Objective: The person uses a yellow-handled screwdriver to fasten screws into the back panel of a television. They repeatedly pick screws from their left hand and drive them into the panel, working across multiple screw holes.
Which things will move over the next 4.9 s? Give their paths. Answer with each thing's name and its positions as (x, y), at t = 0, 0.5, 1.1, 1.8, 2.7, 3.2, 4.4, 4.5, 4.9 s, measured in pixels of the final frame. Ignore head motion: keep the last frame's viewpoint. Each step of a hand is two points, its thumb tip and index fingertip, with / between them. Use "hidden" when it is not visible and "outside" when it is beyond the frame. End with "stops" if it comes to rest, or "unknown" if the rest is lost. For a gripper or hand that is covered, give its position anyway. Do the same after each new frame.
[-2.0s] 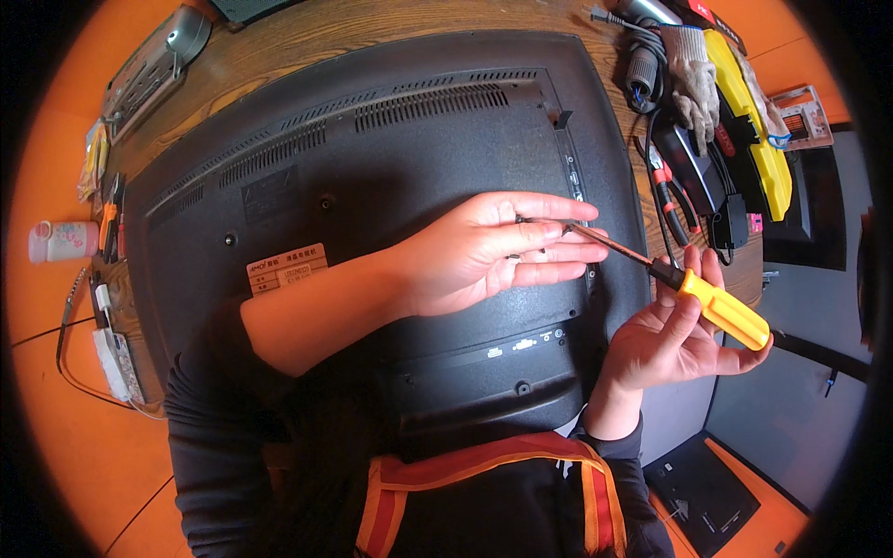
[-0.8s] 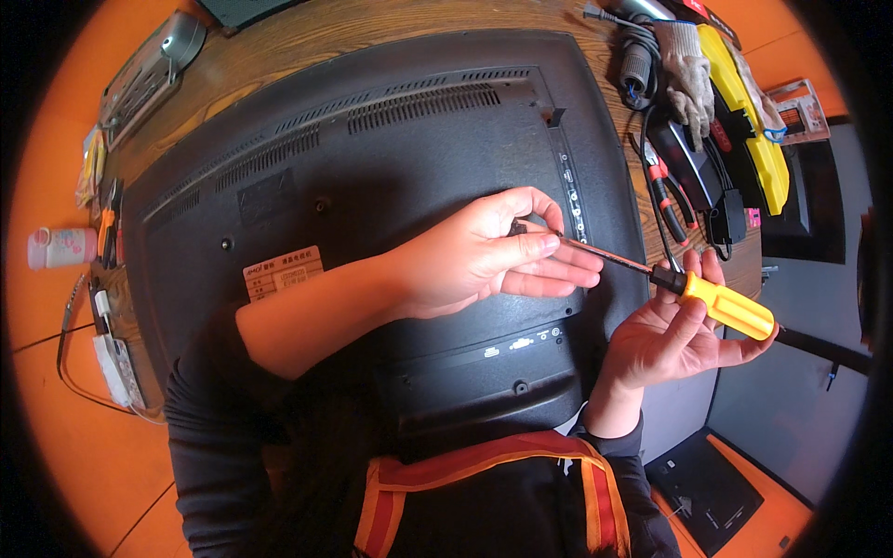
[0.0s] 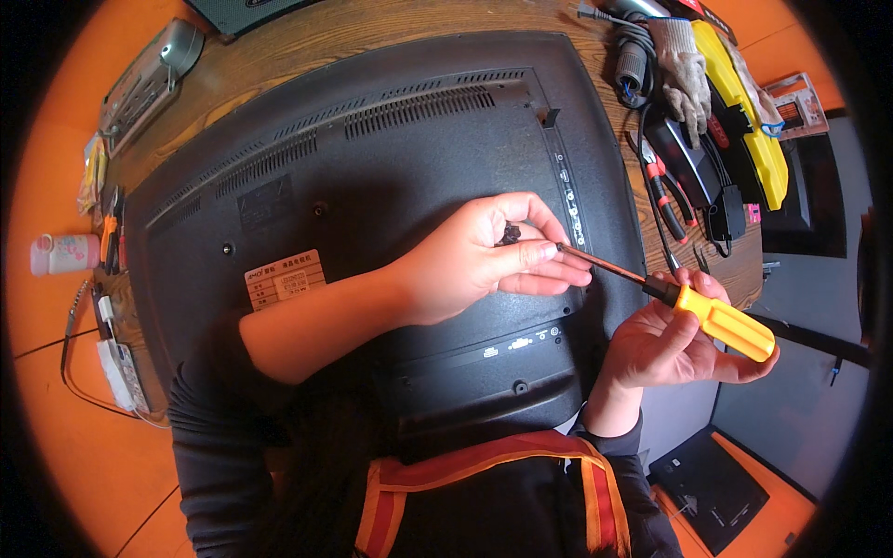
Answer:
yellow-handled screwdriver: (687, 300) (679, 305) (745, 317) (691, 291) (717, 306) (705, 287) (702, 265) (701, 259) (703, 257)
handful of small black screws: (509, 233) (507, 237) (494, 218) (508, 249) hidden hidden hidden hidden hidden
small black screw: (561, 247) (555, 252) (653, 278) (562, 269) (667, 275) (653, 265) (645, 263) hidden hidden
left hand: (555, 244)/(560, 242) (546, 244)/(555, 246) (539, 225)/(560, 215) (553, 272)/(565, 268) (532, 247)/(561, 258) (530, 244)/(558, 255) (549, 250)/(571, 262) (548, 249)/(573, 262) unknown
right hand: (696, 312)/(774, 347) (685, 322)/(769, 343) (760, 328)/(790, 332) (702, 301)/(785, 309) (715, 310)/(775, 335) (699, 291)/(761, 308) (693, 269)/(758, 261) (693, 263)/(757, 256) (700, 262)/(757, 251)

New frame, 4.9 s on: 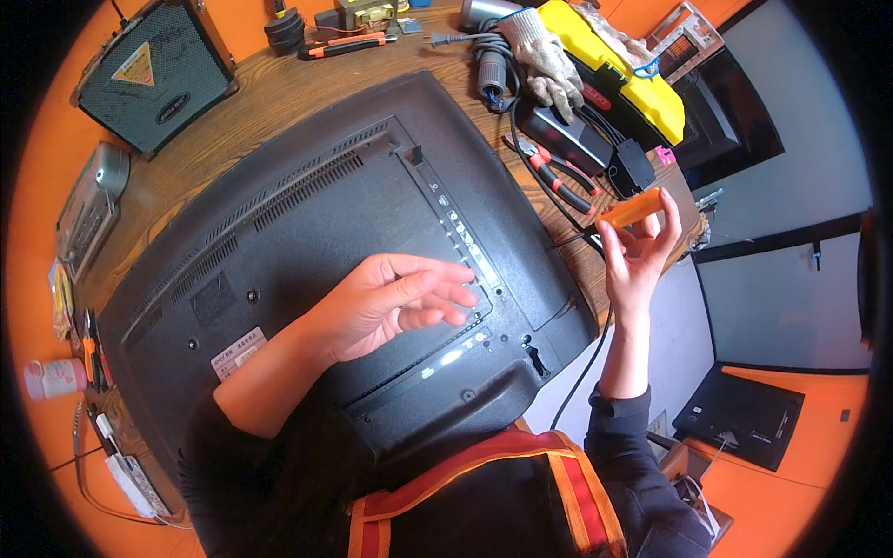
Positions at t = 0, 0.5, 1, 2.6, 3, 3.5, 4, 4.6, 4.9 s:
right hand: (606, 225)/(659, 190) (594, 227)/(642, 183) (597, 223)/(653, 188) (600, 226)/(659, 194) (605, 232)/(663, 200) (602, 228)/(652, 180) (597, 241)/(644, 192) (608, 226)/(664, 193) (610, 235)/(669, 204)

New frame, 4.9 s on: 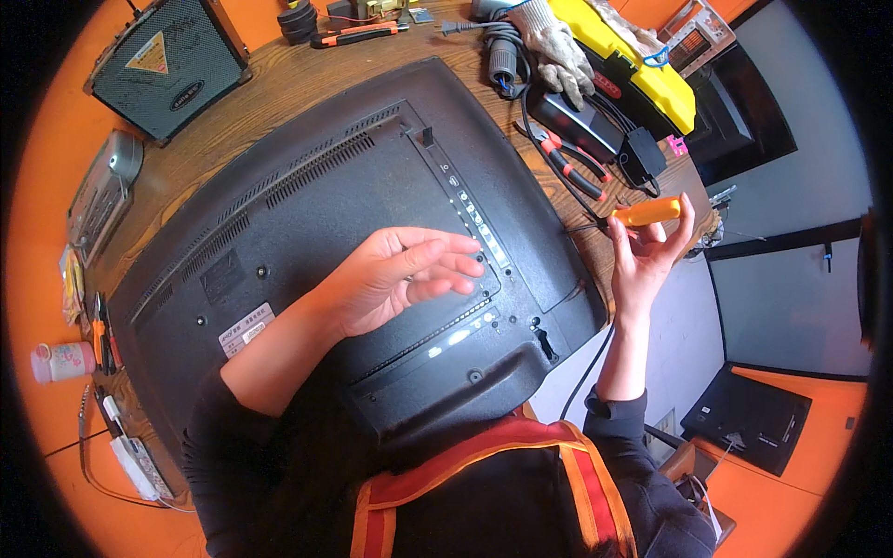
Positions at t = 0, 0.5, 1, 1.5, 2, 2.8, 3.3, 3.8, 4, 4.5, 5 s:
yellow-handled screwdriver: (619, 218) (620, 212) (618, 212) (606, 212) (634, 208) (562, 146) (609, 229) (656, 358) (667, 415) (681, 401) (686, 403)
handful of small black screws: hidden hidden hidden hidden (395, 239) (379, 204) stops
left hand: (443, 241)/(472, 246) (442, 241)/(470, 246) (444, 240)/(473, 249) (445, 241)/(474, 250) (396, 187)/(450, 192) (403, 199)/(429, 161) stops
right hand: (621, 221)/(680, 191) (618, 215)/(680, 185) (615, 213)/(676, 188) (596, 214)/(663, 183) (639, 210)/(711, 198) (587, 146)/(609, 61) unknown

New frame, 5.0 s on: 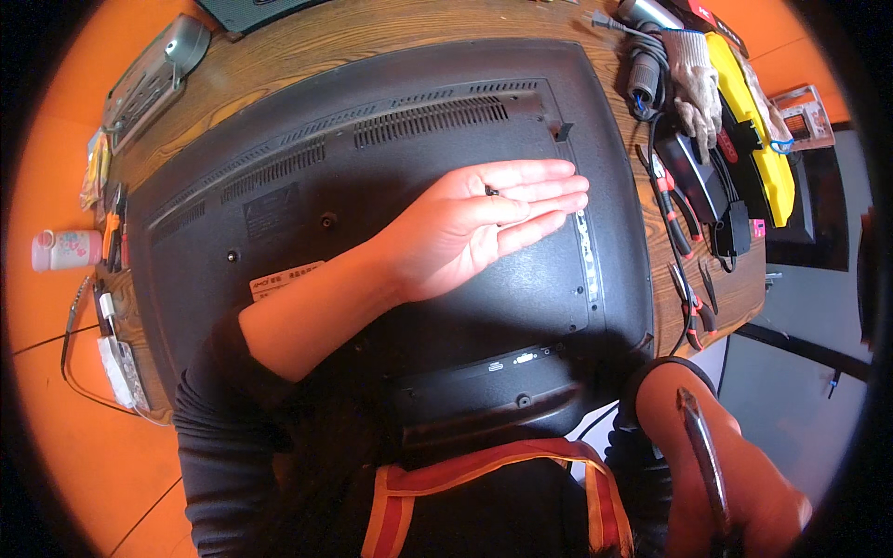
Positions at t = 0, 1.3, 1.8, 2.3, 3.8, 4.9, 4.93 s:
yellow-handled screwdriver: (720, 509) (723, 509) (721, 511) (768, 299) (691, 220) (713, 221) (715, 221)
handful of small black screws: (491, 191) (489, 194) (489, 195) (500, 206) (520, 241) stops
small black screw: hidden hidden hidden hidden (559, 246) (576, 230) (577, 227)
left hand: (538, 202)/(565, 169) (539, 197)/(563, 176) (540, 199)/(564, 178) (555, 218)/(576, 186) (564, 269)/(587, 216) (563, 261)/(586, 218) (563, 257)/(584, 222)

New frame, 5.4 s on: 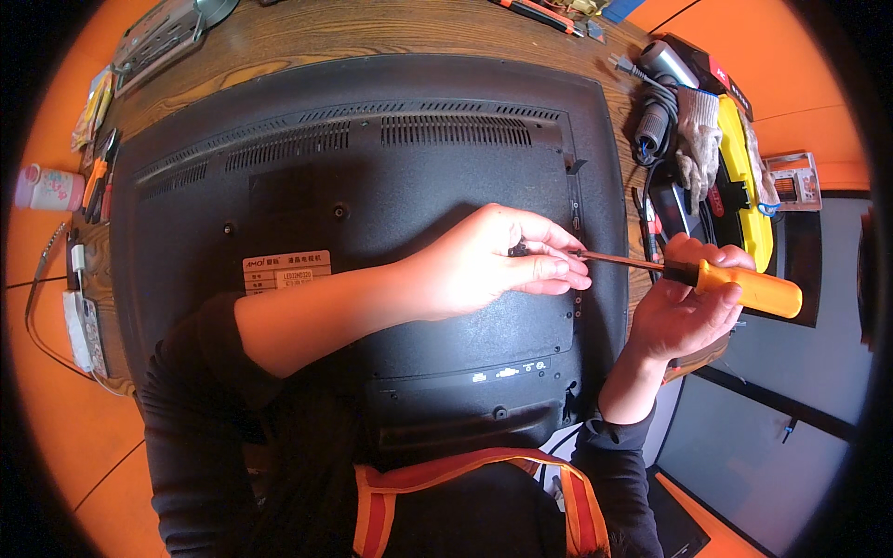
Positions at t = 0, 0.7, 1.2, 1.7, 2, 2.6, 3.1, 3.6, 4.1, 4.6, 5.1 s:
yellow-handled screwdriver: (698, 276) (706, 178) (690, 188) (683, 183) (673, 177) (681, 178) stops
handful of small black screws: (518, 251) (499, 240) (500, 240) (502, 240) (502, 240) (508, 239) (509, 241) (509, 241) (505, 240) (508, 240) hidden
small black screw: (578, 252) (646, 181) (638, 200) hidden hidden hidden hidden hidden hidden hidden hidden
left hand: (567, 263)/(581, 259) (551, 255)/(569, 250) unknown
right hand: (739, 288)/(728, 255) (697, 168)/(767, 180) (679, 175)/(744, 179) (667, 174)/(728, 170) (669, 179)/(725, 156) (671, 177)/(721, 160) (673, 181)/(721, 157) (678, 184)/(730, 167) (668, 180)/(722, 158) (673, 179)/(731, 165) (669, 185)/(726, 164)

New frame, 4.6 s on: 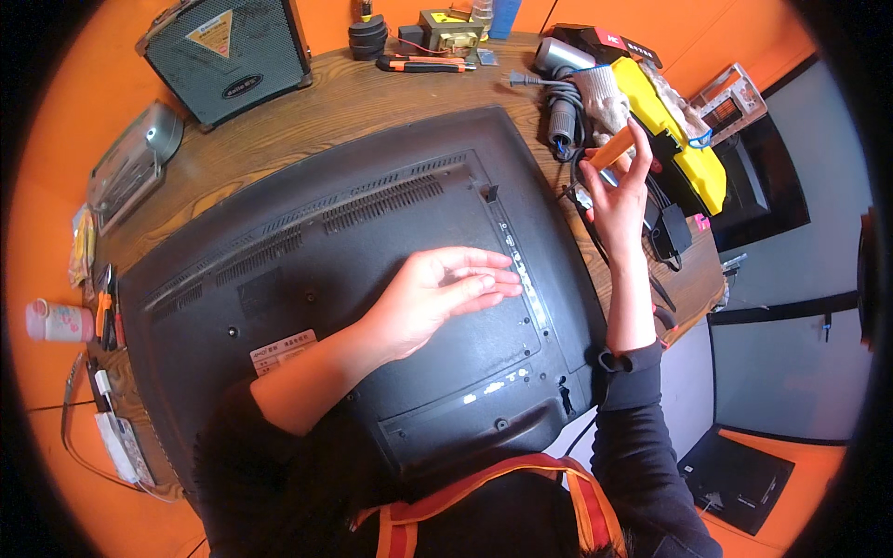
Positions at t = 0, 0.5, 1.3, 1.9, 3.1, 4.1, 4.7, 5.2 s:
handful of small black screws: (448, 278) hidden hidden hidden (450, 255) (450, 265) stops
right hand: (589, 162)/(635, 122) (588, 169)/(631, 124) (590, 166)/(619, 119) (587, 159)/(617, 111) (589, 165)/(628, 126) (591, 162)/(640, 125) (587, 162)/(629, 122) (584, 165)/(628, 123)

